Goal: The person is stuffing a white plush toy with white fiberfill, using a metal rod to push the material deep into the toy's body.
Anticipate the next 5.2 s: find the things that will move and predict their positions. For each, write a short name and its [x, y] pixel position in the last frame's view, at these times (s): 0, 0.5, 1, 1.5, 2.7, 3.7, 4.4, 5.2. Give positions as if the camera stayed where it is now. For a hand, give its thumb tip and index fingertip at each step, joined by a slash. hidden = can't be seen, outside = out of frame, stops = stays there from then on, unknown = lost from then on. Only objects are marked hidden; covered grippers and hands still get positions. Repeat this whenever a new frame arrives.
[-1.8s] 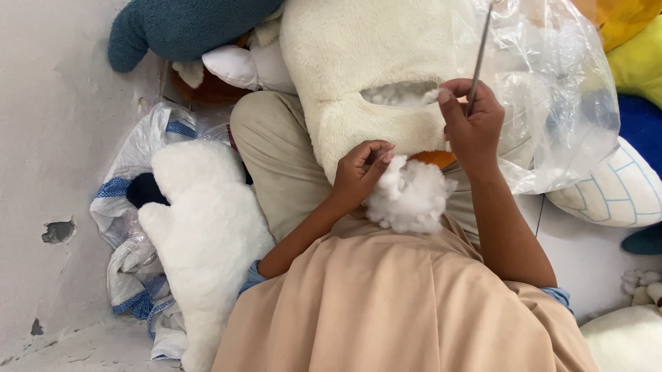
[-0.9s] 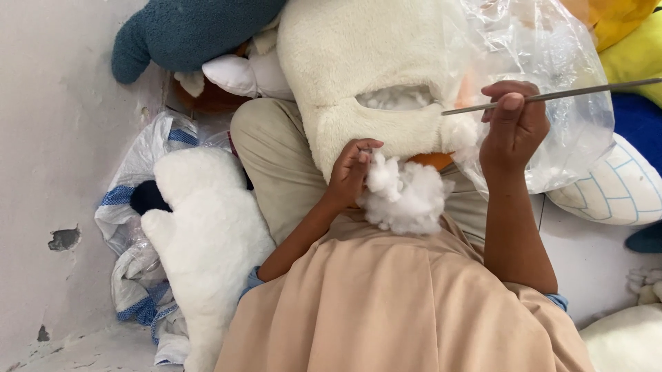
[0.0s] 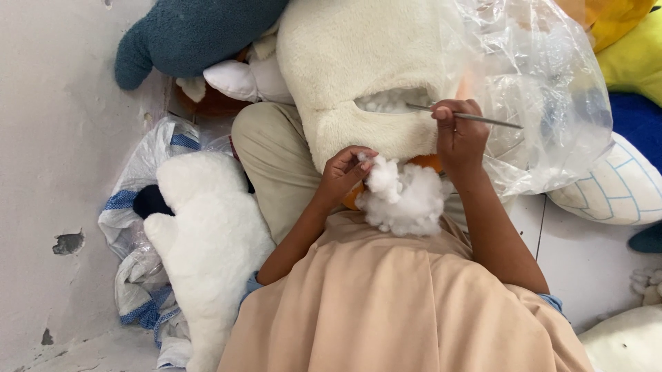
metal rod: [463, 116] [461, 115] [459, 121] [458, 123] [377, 138] [431, 77] [458, 114] [499, 126]
left hand: [368, 164]/[374, 154] [366, 161]/[372, 154] [366, 162]/[374, 155] [367, 162]/[374, 157] [383, 161]/[383, 163] [384, 170]/[384, 167] [382, 170]/[384, 169] [367, 155]/[372, 153]
right hand: [438, 108]/[432, 111] [436, 105]/[431, 111] [434, 108]/[430, 111] [429, 111]/[425, 114] [378, 161]/[383, 156] [427, 98]/[423, 97] [427, 105]/[426, 105] [466, 128]/[453, 126]

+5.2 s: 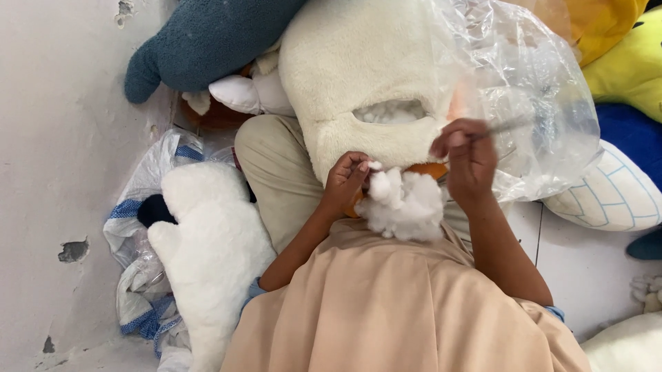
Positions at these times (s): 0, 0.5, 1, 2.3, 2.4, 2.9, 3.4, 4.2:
metal rod: [488, 131] [374, 157] [380, 156] [380, 153] [388, 146] [412, 111] [452, 84] [482, 122]
large clump of white fiberfill: [403, 206] [392, 210] [392, 211] [389, 209] [390, 208] [403, 207] stops
left hand: [364, 162]/[368, 161] [364, 165]/[367, 163] [379, 175]/[377, 159] [375, 171]/[376, 163] stops
right hand: [457, 134]/[444, 132] [376, 171]/[380, 162] [386, 168]/[387, 160] [384, 166]/[390, 166] [389, 162]/[394, 162] [421, 118]/[415, 99] [445, 101]/[441, 105] [459, 116]/[447, 117]

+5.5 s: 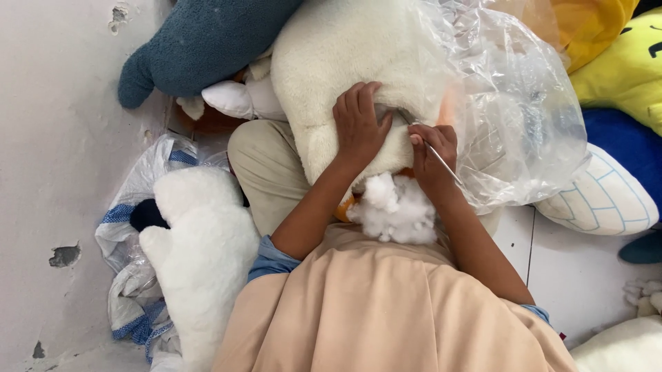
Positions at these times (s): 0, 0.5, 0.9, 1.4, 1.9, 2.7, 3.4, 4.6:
metal rod: [434, 152] [430, 151] [444, 145] [398, 151] [413, 157] [418, 154] [412, 92] [462, 127]
small tuft of white fiberfill: hidden hidden hidden [378, 175] [378, 174] [367, 170] [350, 140] [345, 146]
left hand: [392, 112]/[379, 82] [390, 113]/[378, 87] [385, 193]/[377, 158] [382, 186]/[380, 172] [387, 186]/[383, 158] [365, 170]/[363, 161] [369, 139]/[360, 126] [357, 144]/[354, 137]
right hand: [412, 137]/[408, 131] [407, 136]/[405, 131] [423, 136]/[418, 127] [391, 174]/[387, 167] [391, 176]/[393, 174] [399, 165]/[398, 167] [409, 117]/[412, 114] [433, 116]/[431, 122]

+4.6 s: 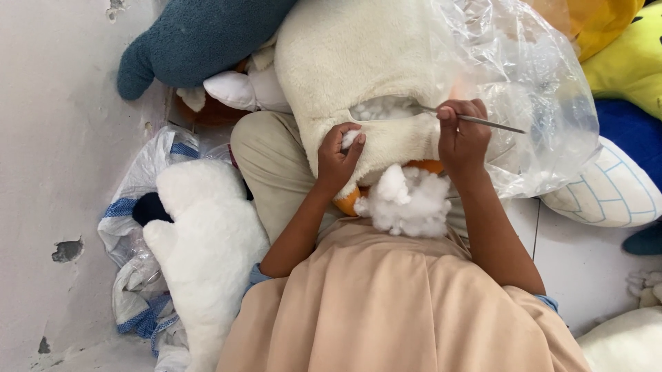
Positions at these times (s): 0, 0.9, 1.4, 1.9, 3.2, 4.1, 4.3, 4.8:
metal rod: [472, 119] [453, 130] [391, 124] [406, 112] [494, 114] [485, 122] [467, 117] [454, 134]
small tuft of white fiberfill: [351, 138] [355, 140] [366, 142] [366, 144] [357, 141] stops
left hand: [363, 137]/[360, 129] [363, 142]/[361, 125] [365, 145]/[365, 139] [369, 146]/[372, 145] [362, 144]/[364, 141] stops
right hand: [442, 107]/[439, 114] [423, 116]/[423, 120] [374, 152]/[378, 136] [396, 135]/[395, 137] [464, 108]/[447, 106] [453, 107]/[441, 113] [435, 105]/[431, 108] [422, 118]/[421, 116]

